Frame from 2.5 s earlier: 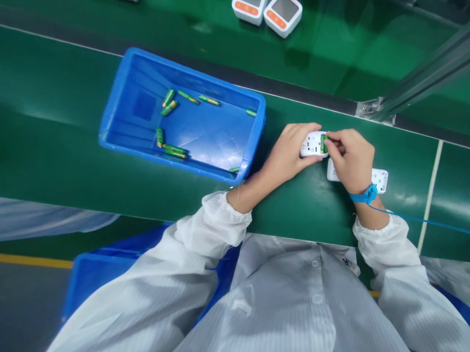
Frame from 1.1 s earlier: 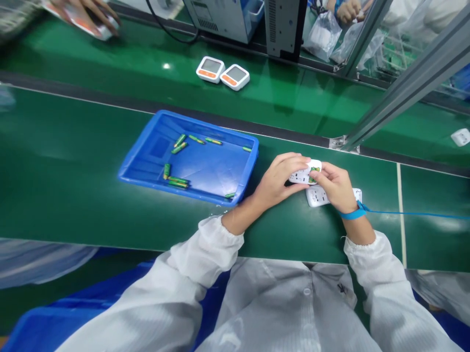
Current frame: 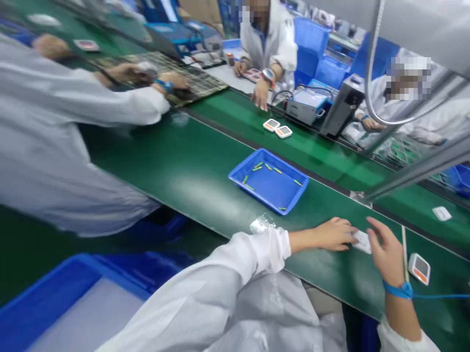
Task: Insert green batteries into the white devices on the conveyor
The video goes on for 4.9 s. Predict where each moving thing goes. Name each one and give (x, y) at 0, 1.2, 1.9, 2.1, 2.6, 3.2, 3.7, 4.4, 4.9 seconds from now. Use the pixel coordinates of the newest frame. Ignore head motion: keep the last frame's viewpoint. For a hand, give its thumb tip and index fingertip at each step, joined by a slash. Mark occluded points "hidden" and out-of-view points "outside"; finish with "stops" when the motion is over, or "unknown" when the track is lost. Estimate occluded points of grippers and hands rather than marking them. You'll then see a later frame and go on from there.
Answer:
white device with orange buttons: hidden hidden (329, 210) (329, 209) (332, 213) (332, 214) (332, 212) (345, 219) (388, 234)
green batteries: hidden (299, 191) (337, 210) (337, 211) (343, 212) (338, 213) (338, 212) (349, 222) hidden
left hand: (347, 249)/(357, 243) (345, 212)/(345, 200) (329, 219)/(331, 196) (329, 219)/(330, 197) (328, 222)/(333, 201) (328, 223)/(334, 201) (330, 222)/(334, 203) (336, 227)/(343, 210) (340, 217)/(345, 201)
right hand: (369, 233)/(364, 221) (299, 195)/(297, 192) (339, 210)/(335, 208) (339, 215)/(334, 212) (347, 212)/(343, 205) (342, 211)/(338, 211) (342, 220)/(335, 211) (351, 219)/(341, 211) (384, 240)/(382, 230)

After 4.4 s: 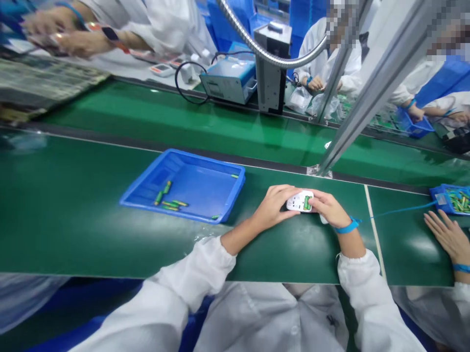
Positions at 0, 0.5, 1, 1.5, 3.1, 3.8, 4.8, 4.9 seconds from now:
white device with orange buttons: (300, 201) (349, 202) (398, 215) hidden hidden hidden hidden hidden
white device with orange buttons: (324, 218) (324, 218) (324, 218) (312, 217) hidden hidden (294, 207) (294, 207)
white device with orange buttons: (328, 145) (328, 145) (305, 161) (280, 178) hidden hidden (288, 197) (288, 196)
green batteries: hidden hidden hidden hidden hidden (214, 185) (288, 192) (288, 192)
left hand: (297, 211)/(300, 191) (298, 200)/(299, 181) unknown
right hand: (306, 200)/(298, 192) (347, 208)/(345, 198) (354, 233)/(353, 214) (315, 226)/(310, 213) (175, 199)/(175, 196) (212, 193)/(211, 178) (289, 195)/(285, 197) (290, 197)/(283, 197)

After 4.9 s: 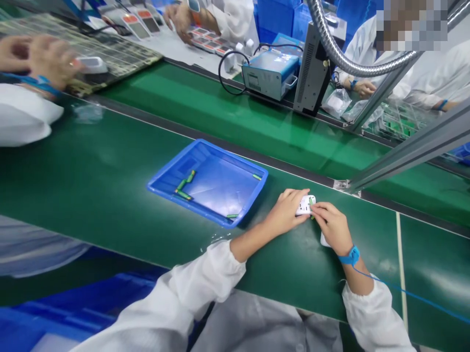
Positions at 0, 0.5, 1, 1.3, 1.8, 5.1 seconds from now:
green batteries: (312, 205) (319, 209) (319, 215) (321, 210) (316, 211) hidden
left hand: (307, 214)/(311, 192) (306, 217)/(310, 194) (309, 223)/(314, 201) (309, 223)/(314, 201) (309, 222)/(313, 201) (319, 243)/(331, 241)
right hand: (314, 212)/(306, 210) (321, 210)/(321, 196) (320, 219)/(314, 215) (324, 213)/(322, 209) (320, 217)/(312, 208) unknown

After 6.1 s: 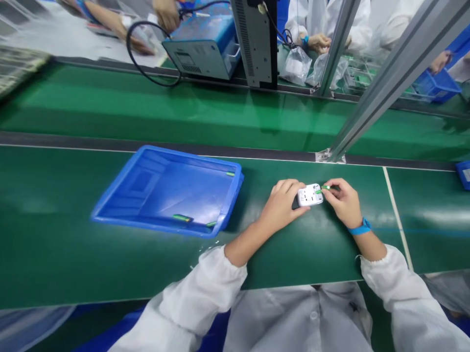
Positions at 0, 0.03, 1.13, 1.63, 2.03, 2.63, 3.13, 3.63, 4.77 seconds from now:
right hand: (323, 189)/(325, 188) (323, 190)/(325, 188) (321, 198)/(319, 194) (324, 200)/(319, 193) (323, 198)/(319, 191) (321, 200)/(318, 192) (322, 204)/(315, 191) (321, 205)/(311, 195) (322, 193)/(321, 194)

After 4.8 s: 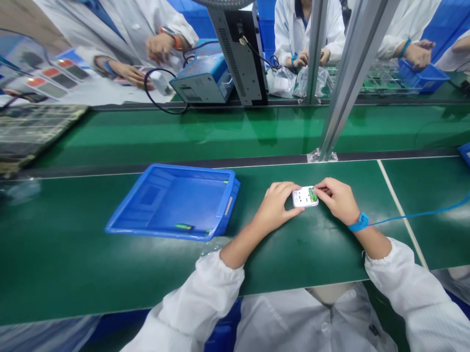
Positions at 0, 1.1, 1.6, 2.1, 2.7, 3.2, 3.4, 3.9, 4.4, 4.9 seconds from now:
white device with orange buttons: (305, 198) (321, 199) hidden hidden hidden hidden hidden hidden hidden hidden
nearly empty blue plastic tray: (176, 201) (176, 201) (176, 201) (176, 201) (112, 205) (79, 209) (66, 210) (27, 212) (58, 208) (87, 176)
left hand: (302, 209)/(302, 191) (307, 205)/(309, 188) (310, 202)/(315, 184) (310, 199)/(312, 200) (291, 167)/(300, 166) (286, 171)/(293, 166) (285, 171)/(292, 166) (284, 174)/(290, 168) stops

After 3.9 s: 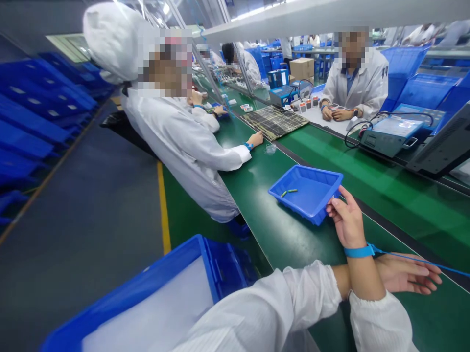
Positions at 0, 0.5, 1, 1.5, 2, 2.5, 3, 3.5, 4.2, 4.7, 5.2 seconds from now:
nearly empty blue plastic tray: (305, 192) (309, 194) (331, 190) (327, 188) (326, 187) (323, 185) (310, 179) (254, 122) (254, 122) hidden hidden
blue tray full of green batteries: (216, 115) (216, 115) (216, 115) (216, 115) (216, 115) (216, 115) (216, 115) (216, 115) (216, 115) (278, 185) (333, 214)
left hand: (428, 275)/(437, 274) (425, 274)/(436, 275) (425, 272)/(434, 275) (424, 274)/(437, 276) (423, 275)/(434, 278) (422, 274)/(433, 277) (421, 272)/(433, 276) (427, 271)/(435, 275) (427, 271)/(434, 273) (444, 275)/(450, 279) (444, 319)/(459, 312)
right hand: (332, 199)/(337, 186) (332, 202)/(341, 190) (352, 199)/(358, 199) (343, 199)/(351, 197) (338, 195)/(353, 196) (336, 194)/(347, 195) (326, 195)/(327, 189) (317, 200)/(316, 198) (290, 206)/(294, 210) (332, 199)/(328, 199) (376, 225)/(376, 224)

